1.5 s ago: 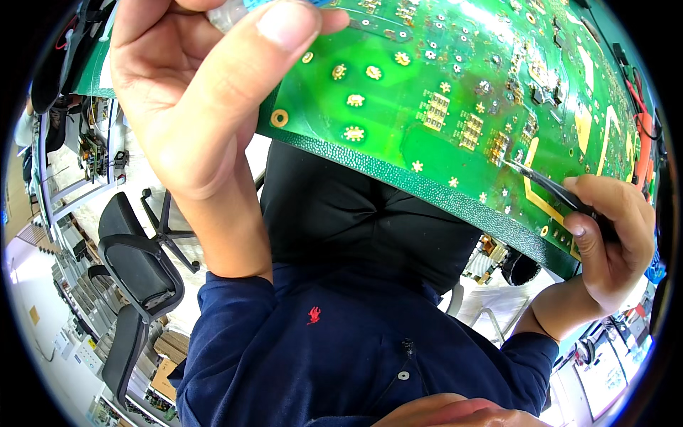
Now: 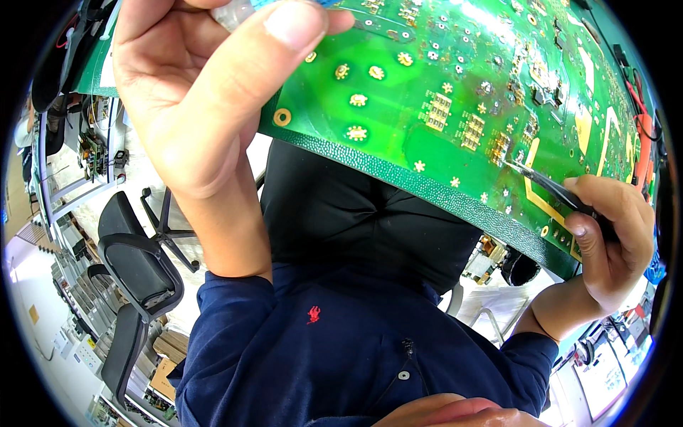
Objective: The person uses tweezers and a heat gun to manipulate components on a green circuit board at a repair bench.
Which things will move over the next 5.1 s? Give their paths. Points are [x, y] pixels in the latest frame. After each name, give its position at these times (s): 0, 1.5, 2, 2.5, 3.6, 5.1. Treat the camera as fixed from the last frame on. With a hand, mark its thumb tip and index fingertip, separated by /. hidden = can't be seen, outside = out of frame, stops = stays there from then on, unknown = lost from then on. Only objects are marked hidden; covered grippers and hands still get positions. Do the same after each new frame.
black tweezers: [557, 190] [557, 183] [553, 186] hidden [609, 267] [603, 272]
silver and blue glue tube: [254, 7] [254, 4] [243, 13] outside outside outside
left hand: [273, 20]/outside [290, 18]/outside [264, 21]/outside [226, 0]/outside outside outside

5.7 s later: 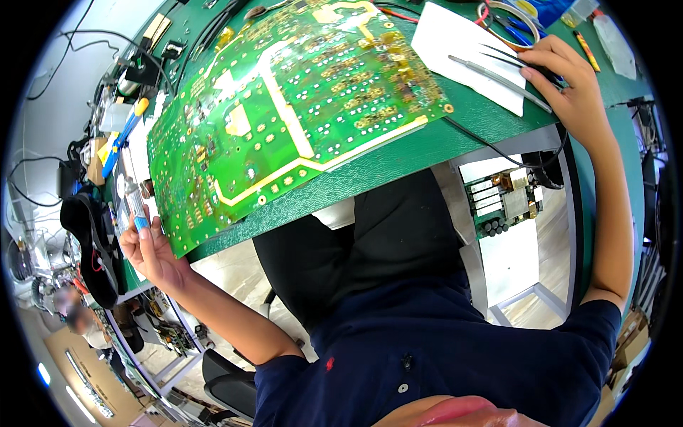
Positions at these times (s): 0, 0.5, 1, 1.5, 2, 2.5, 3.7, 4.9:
black tweezers: [523, 64] [511, 64] [521, 61] [547, 52] [547, 58] [430, 25] [286, 132] [271, 138]
left hand: [143, 231]/[136, 236] [141, 231]/[137, 236] [146, 223]/[139, 234] [145, 226]/[138, 232] [143, 232]/[139, 237] [144, 222]/[139, 228] stops
right hand: [533, 71]/[529, 57] [529, 71]/[523, 58] [540, 65]/[531, 50] [561, 57]/[551, 44] [572, 58]/[566, 54] [463, 31]/[434, 10] [302, 108]/[272, 114] [262, 125]/[271, 123]

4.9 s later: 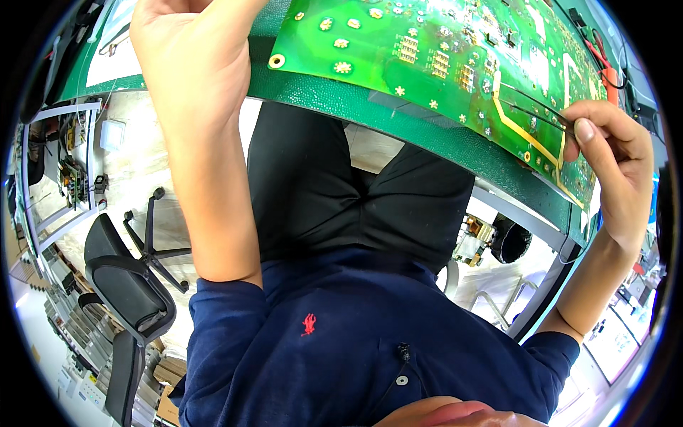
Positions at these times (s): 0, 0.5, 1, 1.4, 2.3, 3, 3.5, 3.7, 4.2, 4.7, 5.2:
black tweezers: [551, 117] [553, 113] [542, 124] [538, 120] [538, 118] [537, 117] [538, 119] [538, 119] [539, 118] [536, 113] [533, 113]
silver and blue glue tube: hidden hidden hidden hidden hidden hidden hidden hidden hidden [206, 1] outside
right hand: [579, 125]/[564, 116] [576, 134]/[564, 107] [555, 145]/[554, 115] [553, 140]/[551, 113] [552, 139]/[550, 111] [553, 139]/[551, 109] [553, 139]/[550, 109] [557, 141]/[554, 113] [556, 141]/[553, 111] [549, 132]/[550, 107] [551, 135]/[547, 109]

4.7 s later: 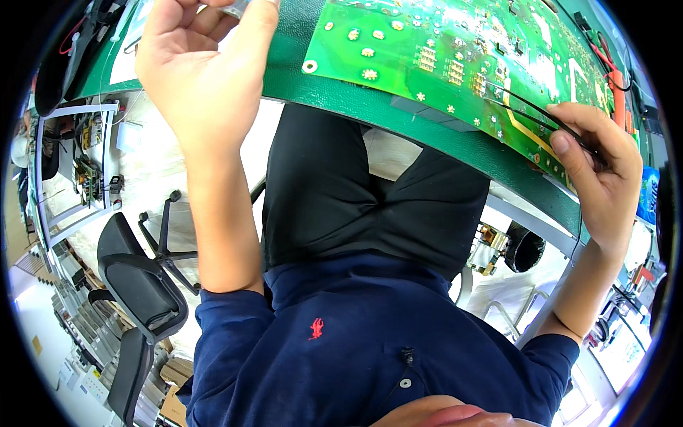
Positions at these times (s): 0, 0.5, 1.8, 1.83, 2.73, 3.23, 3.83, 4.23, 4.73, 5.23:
silver and blue glue tube: [237, 7] [268, 4] outside [233, 2] outside outside stops
left hand: outside [283, 0]/[251, 3] [240, 35]/[217, 46] [235, 35]/[213, 48] outside unknown
right hand: [557, 135]/[557, 111] [559, 138]/[555, 114] [560, 131]/[561, 107] [560, 132]/[561, 110] [557, 137]/[562, 118] [556, 134]/[554, 114] [561, 139]/[556, 115] [563, 150]/[560, 128] stops

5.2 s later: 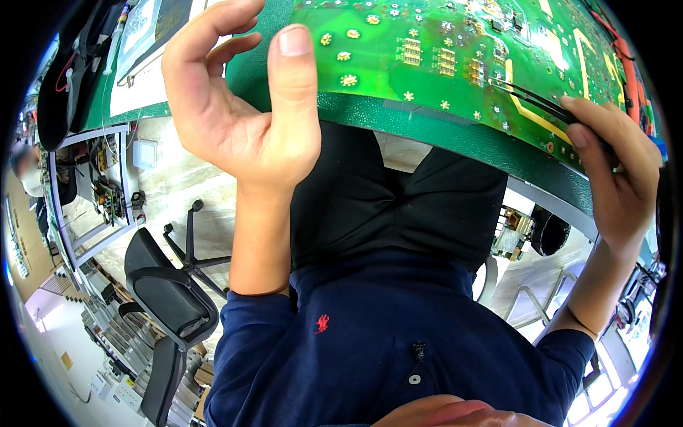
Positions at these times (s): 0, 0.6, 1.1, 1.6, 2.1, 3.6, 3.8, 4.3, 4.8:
black tweezers: [554, 109] [556, 110] [568, 115] [558, 112] [562, 111] [554, 111] [554, 112] stops
right hand: [582, 129]/[576, 104] [584, 123]/[572, 103] [590, 118]/[576, 104] [584, 107]/[573, 107] [586, 109]/[576, 109] [581, 103]/[572, 108] stops

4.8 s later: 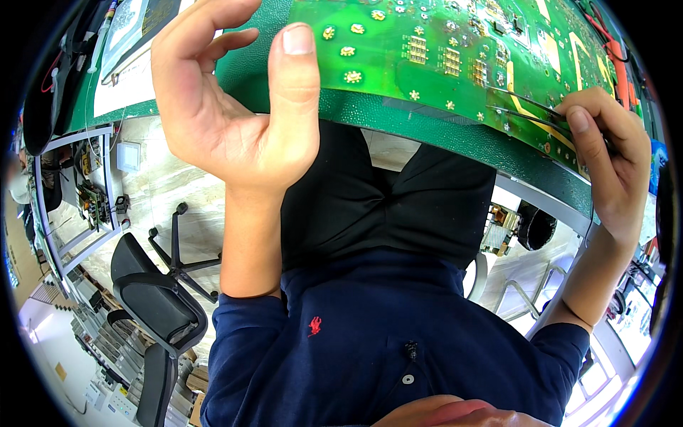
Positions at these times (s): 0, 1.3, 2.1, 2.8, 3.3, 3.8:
black tweezers: [552, 117] [551, 117] [559, 117] [553, 116] [559, 118] [577, 129]
right hand: [577, 109]/[567, 113] [576, 107]/[567, 115] [580, 107]/[572, 114] [577, 108]/[568, 113] [581, 109]/[571, 115] [586, 146]/[590, 125]

